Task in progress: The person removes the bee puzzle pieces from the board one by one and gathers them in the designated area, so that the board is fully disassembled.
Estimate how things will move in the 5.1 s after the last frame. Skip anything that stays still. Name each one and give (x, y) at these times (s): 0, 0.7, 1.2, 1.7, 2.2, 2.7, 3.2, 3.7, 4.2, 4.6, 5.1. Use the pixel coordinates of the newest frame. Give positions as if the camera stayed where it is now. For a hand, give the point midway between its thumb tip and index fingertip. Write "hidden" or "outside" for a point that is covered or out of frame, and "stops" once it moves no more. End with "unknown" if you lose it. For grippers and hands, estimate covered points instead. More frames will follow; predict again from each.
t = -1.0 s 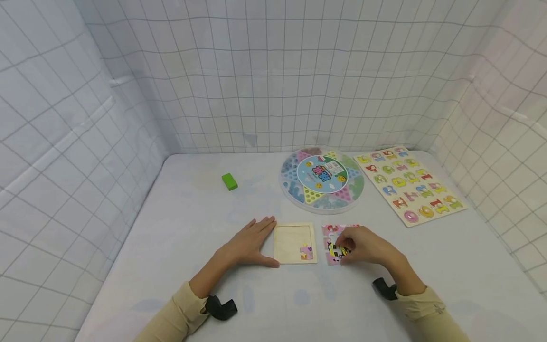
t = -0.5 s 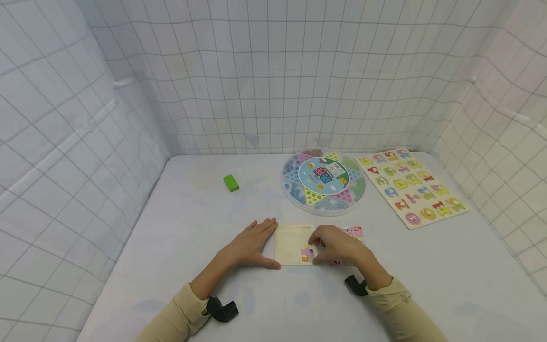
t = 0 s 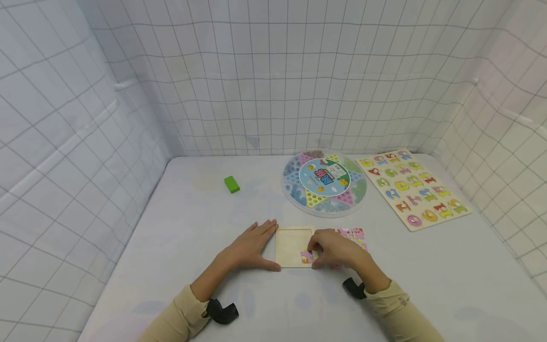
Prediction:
pink jigsaw puzzle piece: (307, 256) (306, 257) (306, 257) (306, 257) (306, 256) (306, 254) (307, 249) (307, 250) (332, 251) (364, 256) (364, 260)
right hand: (302, 259) (302, 260) (301, 259) (300, 258) (300, 257) (300, 255) (300, 251) (301, 251) (326, 251) (357, 256) (358, 261)

